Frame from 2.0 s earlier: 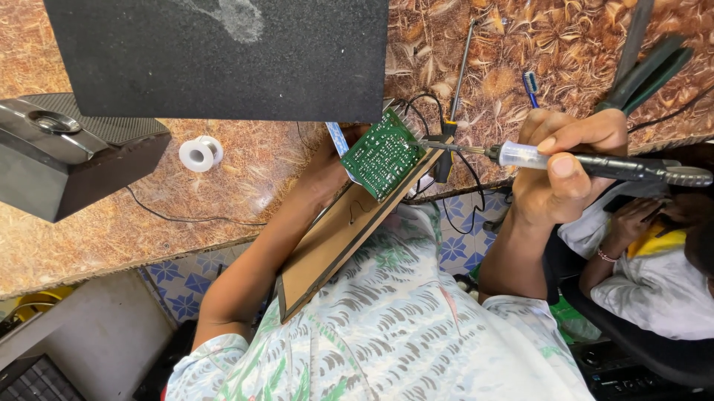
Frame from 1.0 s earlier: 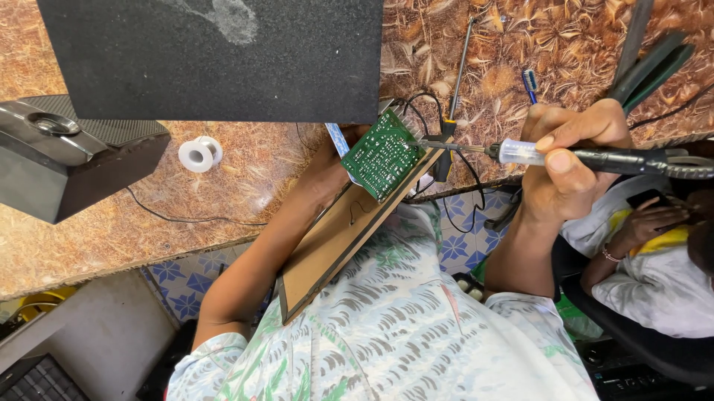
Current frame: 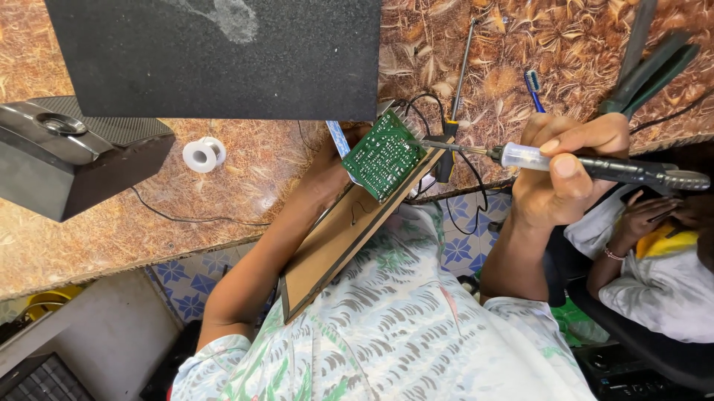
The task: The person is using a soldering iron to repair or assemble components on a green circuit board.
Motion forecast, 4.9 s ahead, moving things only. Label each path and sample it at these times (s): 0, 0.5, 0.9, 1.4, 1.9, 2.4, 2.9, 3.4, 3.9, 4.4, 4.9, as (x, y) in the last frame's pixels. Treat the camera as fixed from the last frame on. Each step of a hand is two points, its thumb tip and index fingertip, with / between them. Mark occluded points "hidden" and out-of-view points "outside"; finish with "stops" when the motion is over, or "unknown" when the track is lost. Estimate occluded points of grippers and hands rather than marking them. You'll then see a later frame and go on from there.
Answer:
soldering iron: (549, 160) (547, 159) (543, 166) (545, 175) (540, 173) (541, 174) (541, 175) (540, 169) (543, 177) stops
right hand: (560, 151)/(558, 147) (559, 151)/(557, 145) (549, 167)/(547, 160) (553, 179)/(547, 169) (550, 178)/(539, 169) (551, 177)/(544, 169) (551, 177)/(543, 167) (546, 171)/(548, 164) (553, 179)/(555, 170) (548, 175)/(539, 169) (557, 173)/(561, 169)

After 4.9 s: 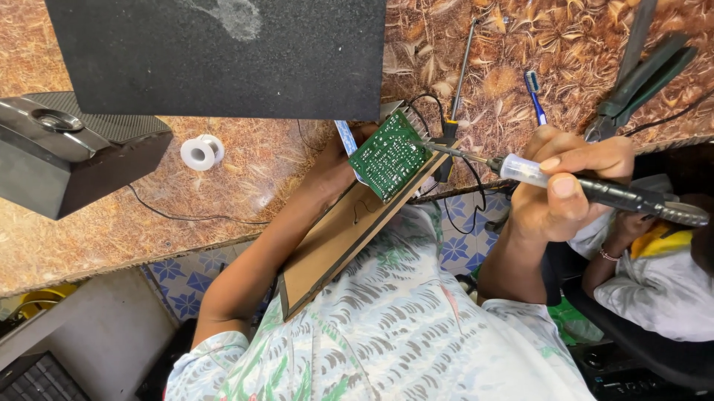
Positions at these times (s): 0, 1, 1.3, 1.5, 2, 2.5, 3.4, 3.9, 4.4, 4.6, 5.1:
soldering iron: (547, 175) (542, 174) (542, 174) (541, 172) (545, 156) (554, 179) (552, 183) (552, 187) (552, 186) stops
right hand: (560, 174)/(564, 169) (553, 172)/(551, 166) (553, 171)/(552, 165) (553, 167)/(553, 161) (560, 147)/(556, 145) (570, 171)/(570, 171) (569, 176)/(571, 174) (569, 177)/(569, 176) (568, 180)/(574, 176) (568, 178)/(572, 175) (561, 177)/(563, 179)

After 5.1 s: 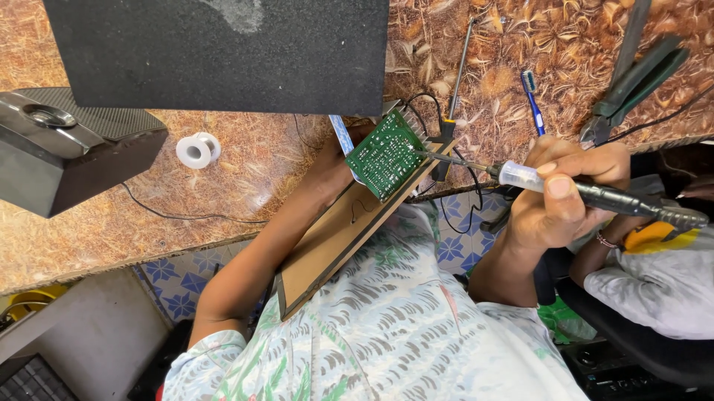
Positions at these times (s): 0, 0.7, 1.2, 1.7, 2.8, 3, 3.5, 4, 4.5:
soldering iron: (544, 182) (550, 188) (548, 186) (547, 182) (536, 199) stops
right hand: (559, 173)/(560, 175) (567, 181)/(570, 180) (564, 180)/(566, 179) (565, 175)/(567, 175) (548, 198)/(548, 189) (549, 199)/(547, 191) (552, 196)/(554, 190) stops

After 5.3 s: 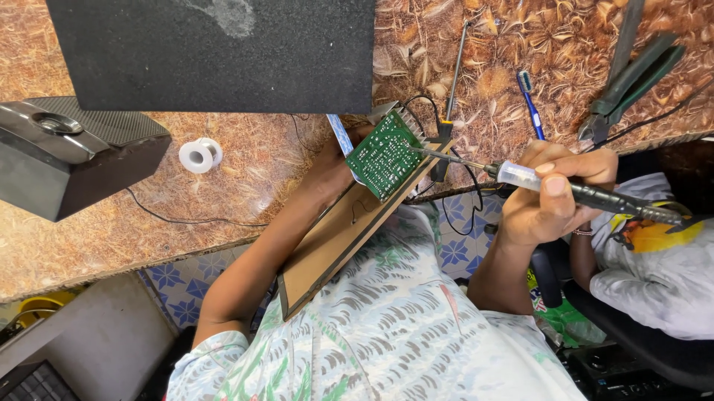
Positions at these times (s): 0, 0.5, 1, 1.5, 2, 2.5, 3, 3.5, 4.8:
soldering iron: (541, 182) (541, 186) (550, 191) (574, 150) (535, 125) (536, 184) (530, 185) (524, 190) (529, 175)
right hand: (555, 175)/(559, 174) (556, 182)/(564, 178) (564, 190)/(569, 186) (548, 164)/(568, 153) (525, 133)/(533, 119) (548, 180)/(544, 181) (537, 183)/(536, 184) (533, 190)/(528, 188) (537, 179)/(537, 166)

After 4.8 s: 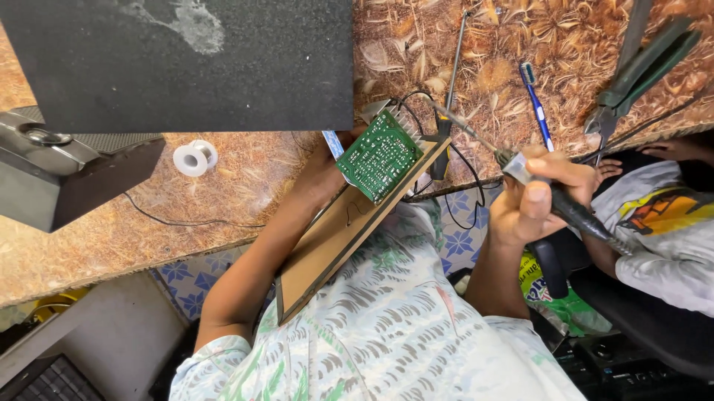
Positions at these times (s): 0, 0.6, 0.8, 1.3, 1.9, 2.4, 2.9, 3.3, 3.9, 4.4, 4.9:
soldering iron: (531, 179) (520, 180) (513, 193) (510, 198) (507, 173) (504, 176) (505, 175) (551, 192) (525, 145) (506, 187) (504, 189)
green circuit board on wooden panel: (379, 157) (384, 169) (385, 177) (388, 172) (355, 150) (358, 150) stops
left hand: (376, 143)/(386, 139) (377, 154)/(386, 147) (381, 160)/(387, 153) (380, 160)/(381, 144) (350, 150)/(359, 145) stops
right hand: (539, 185)/(539, 170) (528, 188)/(529, 175) (527, 198)/(519, 185) (524, 199)/(519, 192) (519, 169)/(511, 165) (515, 168)/(513, 167) (517, 176)/(511, 172) (563, 211)/(572, 196) (532, 147)/(531, 130) (511, 186)/(510, 181) (509, 190)/(507, 186)

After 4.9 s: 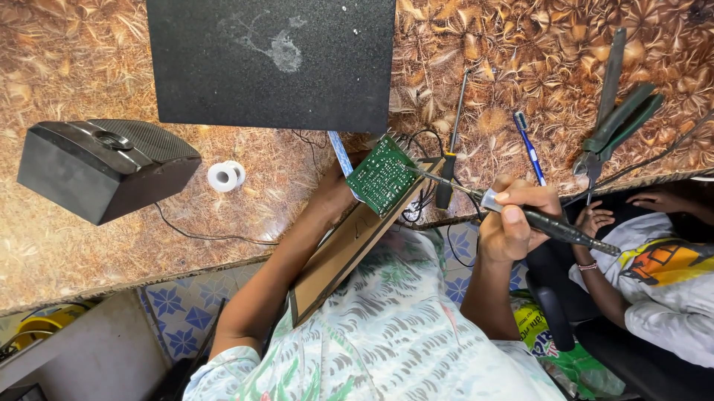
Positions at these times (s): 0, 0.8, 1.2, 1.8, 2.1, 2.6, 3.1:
soldering iron: (507, 207) (504, 144) (512, 195) (508, 199) (507, 200) (551, 204) (539, 162)
left hand: (376, 177)/(378, 170) (375, 174)/(376, 166) (373, 172)/(375, 164) (371, 168)/(372, 161) (370, 167)/(370, 160) (369, 167)/(369, 158) (369, 163)/(368, 153)
right hand: (511, 207)/(509, 205) (494, 142)/(498, 130) (524, 194)/(526, 189) (510, 200)/(515, 198) (511, 204)/(517, 201) (554, 214)/(566, 207) (517, 167)/(527, 154)

